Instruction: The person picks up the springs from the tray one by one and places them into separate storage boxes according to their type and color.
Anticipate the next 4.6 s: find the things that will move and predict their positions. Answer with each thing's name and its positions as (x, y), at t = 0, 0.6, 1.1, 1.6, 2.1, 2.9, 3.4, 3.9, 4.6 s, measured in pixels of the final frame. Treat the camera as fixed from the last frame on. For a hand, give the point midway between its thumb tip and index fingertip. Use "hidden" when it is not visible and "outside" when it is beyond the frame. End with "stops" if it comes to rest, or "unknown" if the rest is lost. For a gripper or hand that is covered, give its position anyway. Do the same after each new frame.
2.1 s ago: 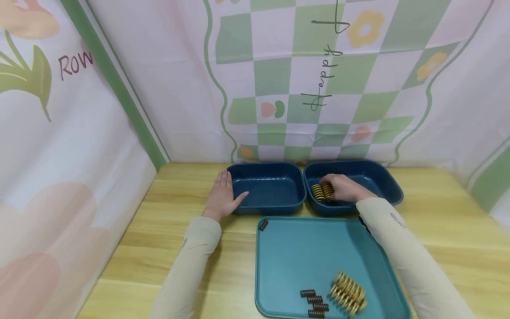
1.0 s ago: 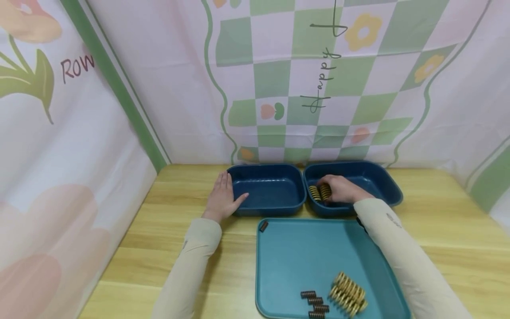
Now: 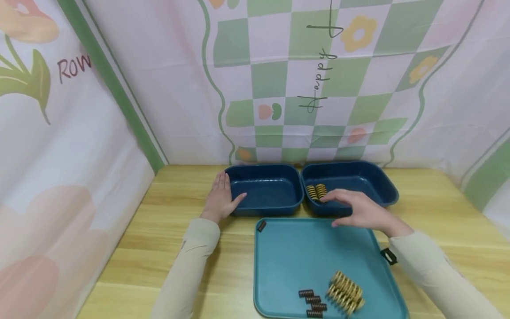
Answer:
yellow coil spring: (348, 285) (348, 285) (348, 285) (348, 285) (348, 285) (348, 287) (347, 285) (346, 275) (344, 256)
right hand: (336, 213) (338, 245) (343, 262) (353, 282) (358, 287) (355, 287) (354, 285) (353, 275) (355, 254)

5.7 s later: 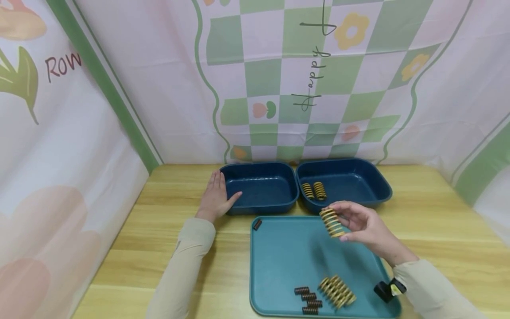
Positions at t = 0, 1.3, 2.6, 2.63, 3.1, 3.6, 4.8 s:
yellow coil spring: (332, 222) (335, 187) (332, 176) (332, 176) (330, 180) (329, 188) (324, 189)
right hand: (345, 222) (348, 186) (341, 174) (341, 174) (338, 180) (337, 188) (331, 188)

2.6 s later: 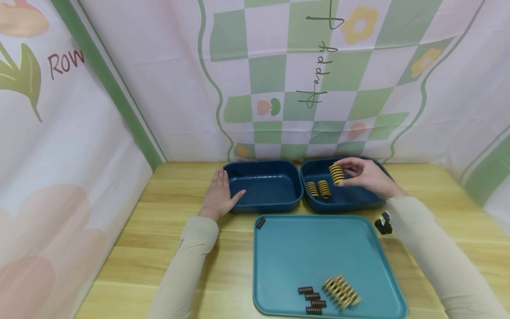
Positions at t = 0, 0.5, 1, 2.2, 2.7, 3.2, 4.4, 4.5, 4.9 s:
yellow coil spring: (337, 175) (335, 179) (335, 187) (329, 188) stops
right hand: (347, 173) (343, 179) (342, 187) (336, 187) (338, 186) (338, 198) (360, 273) (360, 279) (354, 292)

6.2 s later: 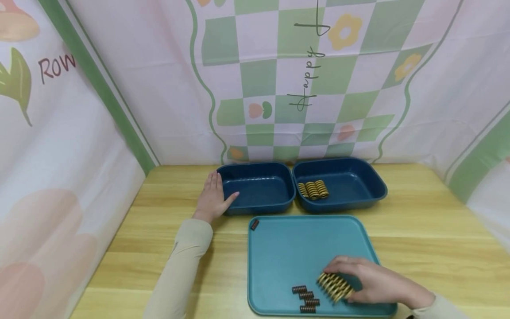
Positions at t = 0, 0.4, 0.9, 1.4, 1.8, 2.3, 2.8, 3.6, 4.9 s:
yellow coil spring: (341, 285) (344, 285) (347, 283) (351, 282) (352, 277) (350, 274) (349, 275) (341, 248) (330, 200)
yellow coil spring: (330, 288) (333, 287) (335, 285) (340, 285) (341, 279) (337, 277) (255, 277) stops
right hand: (343, 287) (346, 285) (346, 284) (352, 283) (352, 278) (347, 278) (351, 279) (345, 249) (337, 199)

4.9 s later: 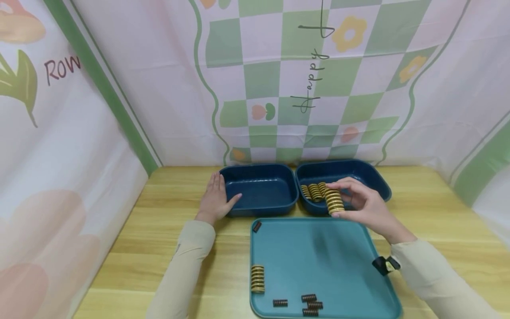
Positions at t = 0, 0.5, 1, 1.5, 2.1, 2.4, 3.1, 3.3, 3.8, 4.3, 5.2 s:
yellow coil spring: (334, 202) (337, 187) (337, 176) (336, 179) (334, 189) stops
right hand: (341, 202) (345, 188) (342, 175) (340, 178) (338, 189) (337, 191) (337, 182) (332, 181) (300, 216) (270, 271) (262, 281)

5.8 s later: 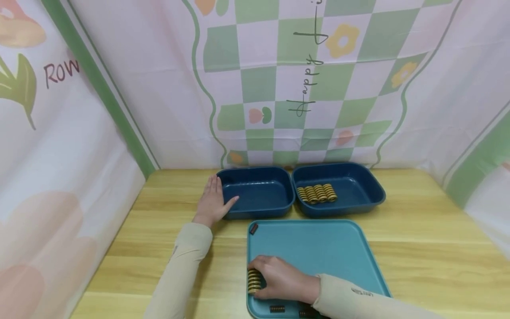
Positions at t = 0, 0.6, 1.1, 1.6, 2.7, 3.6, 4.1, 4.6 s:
yellow coil spring: (254, 281) (254, 281) (255, 281) (256, 279) (262, 251) (284, 227) (303, 203) (322, 185)
right hand: (259, 282) (259, 283) (259, 283) (260, 280) (270, 248) (296, 227) (315, 203) (331, 183)

